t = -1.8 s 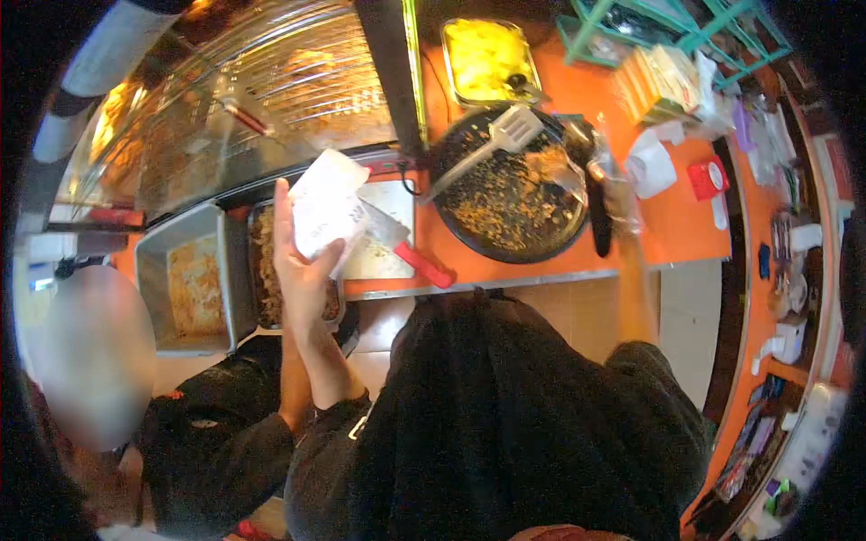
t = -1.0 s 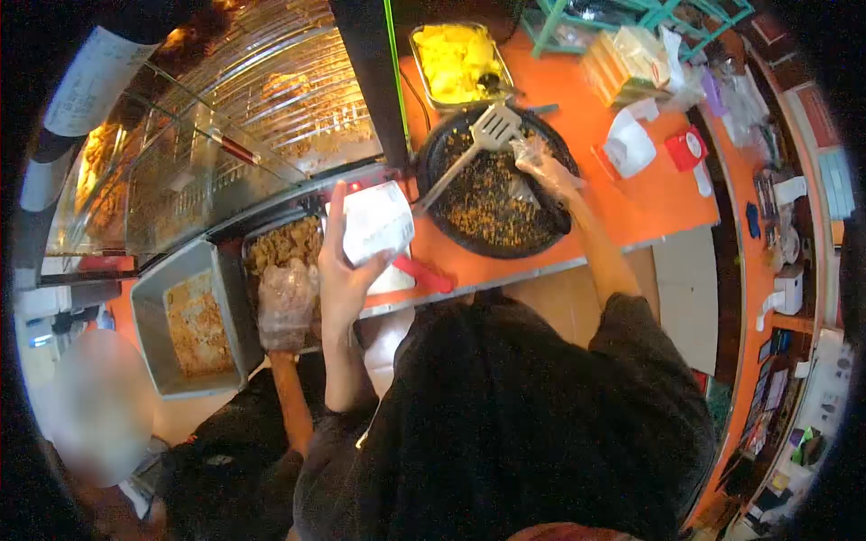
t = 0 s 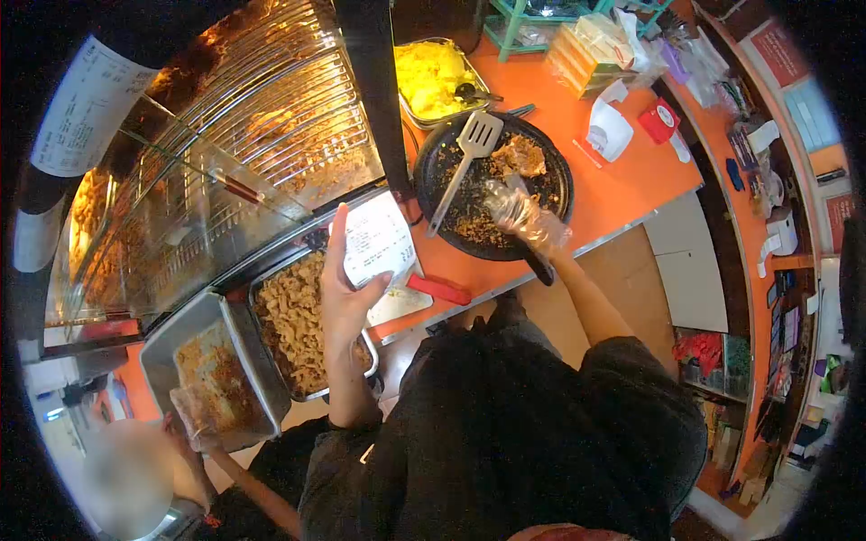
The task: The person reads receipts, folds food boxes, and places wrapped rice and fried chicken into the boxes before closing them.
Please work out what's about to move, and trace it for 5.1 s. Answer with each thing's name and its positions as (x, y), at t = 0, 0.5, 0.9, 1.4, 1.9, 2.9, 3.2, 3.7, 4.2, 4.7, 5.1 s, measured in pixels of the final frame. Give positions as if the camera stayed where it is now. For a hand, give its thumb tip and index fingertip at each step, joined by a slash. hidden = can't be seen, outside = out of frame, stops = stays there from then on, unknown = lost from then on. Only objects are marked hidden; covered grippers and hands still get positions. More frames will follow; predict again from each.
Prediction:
white printed order receipt: (377, 241) (471, 217) (570, 136) (599, 97) (564, 87) (483, 135) (515, 143) (524, 154) (518, 174) (497, 180) (495, 180)
black stone pestle: (525, 248) (507, 236) stops
smashed fried chicken with sambal: (518, 157) (516, 154) (627, 134) (613, 129) (601, 125) stops
clear plastic glove: (525, 216) (513, 169) (633, 144) (627, 139) (574, 156) (526, 152) (483, 142) stops
black serving spoon: (471, 93) (471, 93) (471, 93) (471, 93) (471, 93) (471, 93) (465, 91) (441, 87) (463, 102) (445, 94) (446, 100)
left hand: (391, 281)/(346, 209) (480, 249)/(434, 182) (584, 165)/(539, 106) (619, 136)/(561, 69) (587, 138)/(513, 59) (515, 163)/(433, 128) (551, 165)/(475, 145) (556, 174)/(489, 154) (548, 192)/(478, 174) (526, 199)/(458, 180) (522, 197)/(456, 178)
right hand: (508, 217)/(519, 187) (510, 173)/(506, 165) (626, 131)/(621, 128) (619, 133)/(615, 131) (584, 161)/(573, 162) (573, 124)/(565, 133) (478, 90)/(480, 84) (460, 89)/(459, 89) (481, 94)/(479, 93) (466, 91)/(465, 90) (471, 95)/(470, 95)

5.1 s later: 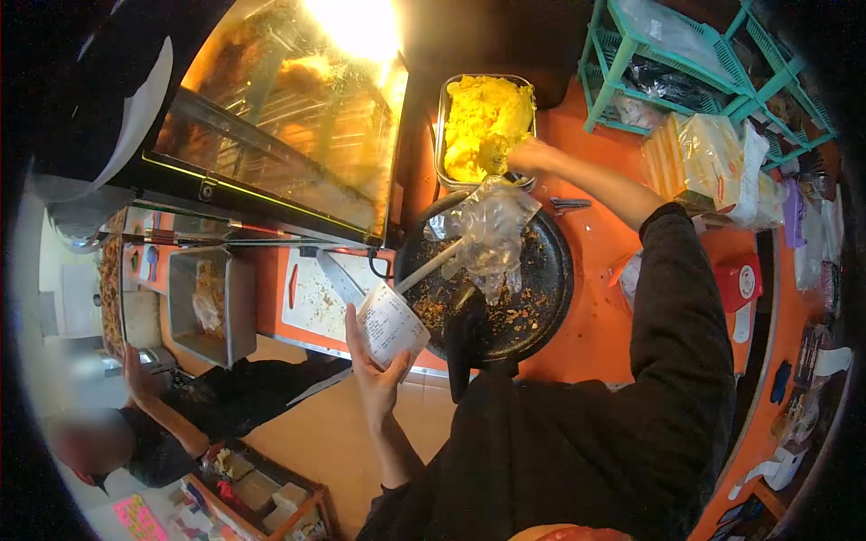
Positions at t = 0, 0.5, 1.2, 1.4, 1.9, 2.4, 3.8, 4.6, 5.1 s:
white printed order receipt: (391, 325) (384, 322) (449, 312) (447, 316) (385, 336) (379, 323) (522, 374) outside outside
black serving spoon: (498, 157) (504, 163) (671, 283) (682, 282) (505, 164) (505, 164) (505, 164) hidden hidden
scoop of scrambled egg: hidden (498, 157) (660, 293) (663, 292) (663, 292) (663, 292) (663, 292) (663, 292) hidden
small metal stapler: (570, 204) (570, 204) (570, 204) (570, 204) (570, 204) (564, 201) (760, 329) hidden hidden
left hand: (406, 354)/(352, 308) (400, 352)/(347, 302) (451, 344)/(409, 272) (448, 348)/(407, 275) (397, 358)/(343, 303) (388, 352)/(339, 300) (525, 405)/(490, 342) outside/(506, 540) outside
right hand: (515, 167)/(515, 166) (517, 157)/(519, 158) (675, 303)/(678, 300) (678, 305)/(685, 299) (552, 166)/(560, 162) (581, 195)/(586, 196) (743, 335)/(743, 331) (589, 436)/(588, 429) (402, 495)/(394, 484)

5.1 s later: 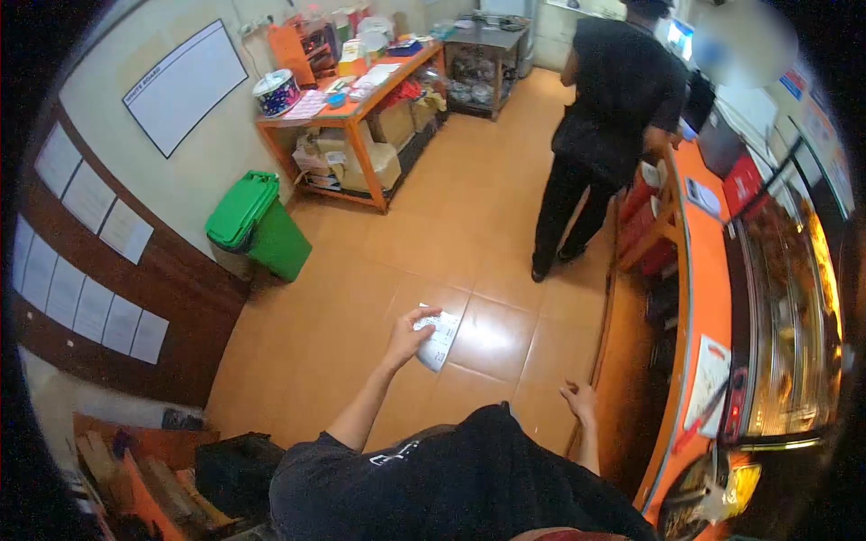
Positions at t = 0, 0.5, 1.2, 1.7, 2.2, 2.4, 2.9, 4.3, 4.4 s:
white printed order receipt: (437, 338) (432, 183) (363, 80) (406, 56) (428, 44) (431, 49) (460, 49) (681, 417) (691, 436)
clear plastic glove: (706, 500) hidden hidden hidden hidden hidden hidden outside outside
small green, orange and white food box: hidden hidden (415, 37) (415, 37) (411, 33) (404, 23) (479, 40) (706, 456) (713, 471)
left hand: (434, 328)/(439, 312) (423, 178)/(429, 168) (352, 80)/(356, 83) (408, 49)/(408, 51) (431, 40)/(420, 38) (434, 43)/(421, 45) (474, 52)/(485, 44) (698, 435)/(696, 433) (708, 453)/(705, 448)
right hand: (562, 392)/(571, 383) (540, 152)/(544, 156) (434, 78)/(434, 80) (425, 39)/(424, 35) (426, 35)/(422, 35) (418, 24)/(418, 25) (487, 34)/(489, 36) outside unknown

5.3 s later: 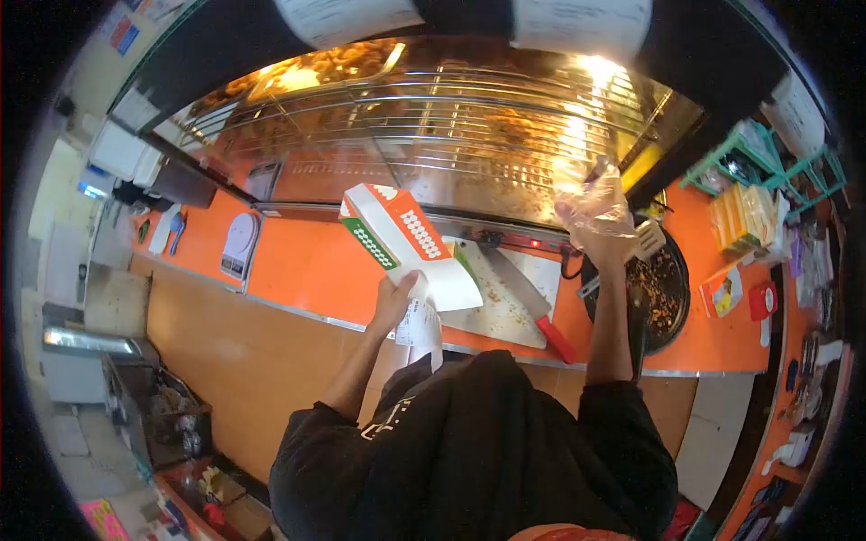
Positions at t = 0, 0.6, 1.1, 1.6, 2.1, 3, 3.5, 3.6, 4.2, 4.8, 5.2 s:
white printed order receipt: (419, 329) (391, 340) (394, 338) (409, 339) (388, 344) (401, 358) (415, 348) (471, 344) (684, 271) (728, 249) (716, 212)
clear plastic glove: (591, 200) (442, 91) (448, 92) (472, 234) (465, 173) (555, 225) (453, 235) (427, 238) stops
small green, orange and white food box: (410, 249) (393, 257) (422, 250) (437, 259) (422, 266) (418, 269) (443, 267) (507, 274) (644, 308) stops
fried chicken wing: hidden hidden hidden (459, 300) (446, 306) (439, 308) (462, 311) (514, 321) (642, 329) stops
fried chicken piece: hidden hidden hidden (467, 275) (458, 278) (451, 281) (480, 281) (535, 296) (655, 321) stops
left hand: (412, 274)/(417, 279) (381, 301)/(384, 293) (404, 297)/(402, 274) (414, 311)/(423, 292) (395, 312)/(405, 303) (417, 316)/(426, 318) (439, 289)/(449, 292) (504, 299)/(509, 298) (684, 243)/(668, 220) (723, 292)/(711, 234) (720, 241)/(712, 196)
right hand: (577, 223)/(587, 215) (410, 68)/(423, 48) (425, 86)/(438, 68) (436, 262)/(436, 219) (426, 177)/(421, 159) (541, 239)/(546, 223) (510, 255)/(508, 253) (556, 304)/(551, 288) (679, 299)/(680, 308) (737, 227)/(729, 209) (736, 173)/(730, 161)

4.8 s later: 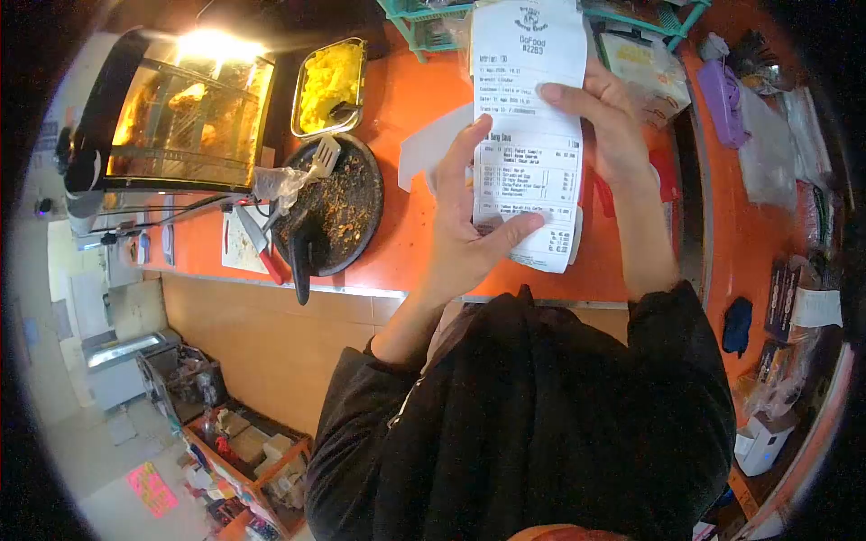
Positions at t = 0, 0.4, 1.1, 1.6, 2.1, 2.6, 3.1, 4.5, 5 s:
white printed order receipt: (529, 138) (514, 63) (495, 32) (471, 18) (437, 40) (425, 58) (439, 47) (368, 188) (488, 185)
left hand: (533, 219)/(454, 121) (529, 123)/(488, 48) (503, 51)/(452, 11) (491, 64)/(432, 11) (475, 92)/(406, 31) (455, 101)/(374, 48) (455, 64)/(397, 29) (416, 201)/(395, 185) (473, 222)/(475, 206)
right hand: (548, 90)/(534, 58) outside (635, 5)/outside (648, 3)/outside (621, 56)/(618, 47) (468, 156)/(463, 144) (651, 70)/(655, 73) (452, 143)/(448, 139) (494, 159)/(495, 146)

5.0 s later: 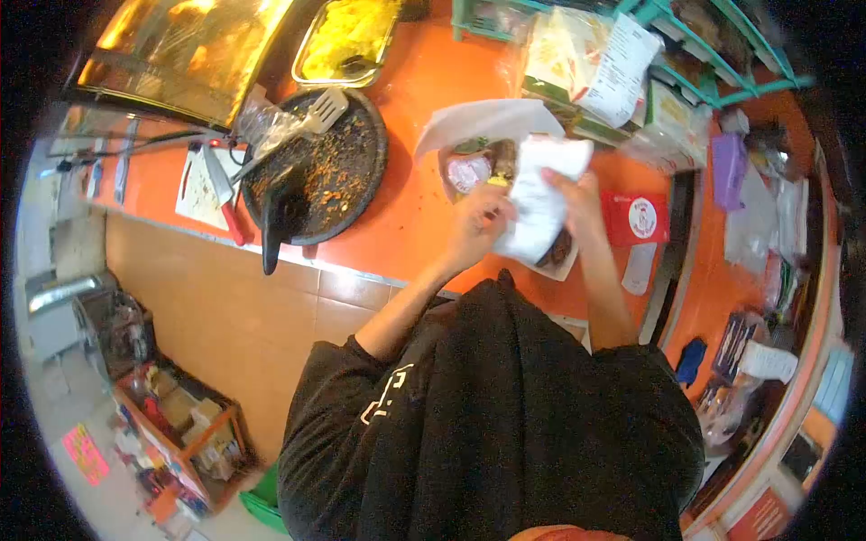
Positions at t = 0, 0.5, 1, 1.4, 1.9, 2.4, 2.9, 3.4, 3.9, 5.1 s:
white printed order receipt: (541, 197) (561, 294) (553, 292) stops
large yellow and white meal box: (479, 162) (479, 162) (479, 162) (479, 162) (479, 162) (479, 162) (479, 162) (479, 162) (496, 169) (503, 170)
small green, orange and white food box: (559, 254) (559, 217) (562, 213) (561, 237) (547, 242) (550, 242) (555, 241) stops
left hand: (502, 226)/(510, 212) (530, 231)/(531, 215) (573, 205)/(562, 173) (540, 220)/(546, 196) (543, 236)/(539, 212) (546, 249)/(540, 252) (535, 244)/(544, 242) (487, 200)/(443, 187) (459, 189)/(454, 182) (479, 203)/(481, 150)
right hand: (544, 171)/(544, 156) (569, 283)/(591, 280) (584, 193)/(597, 189) (599, 245)/(602, 225) (577, 255)/(570, 252) (576, 258)/(566, 253) (576, 258)/(567, 251) (582, 219)/(597, 215) (537, 164)/(545, 165) (542, 203)/(524, 147)

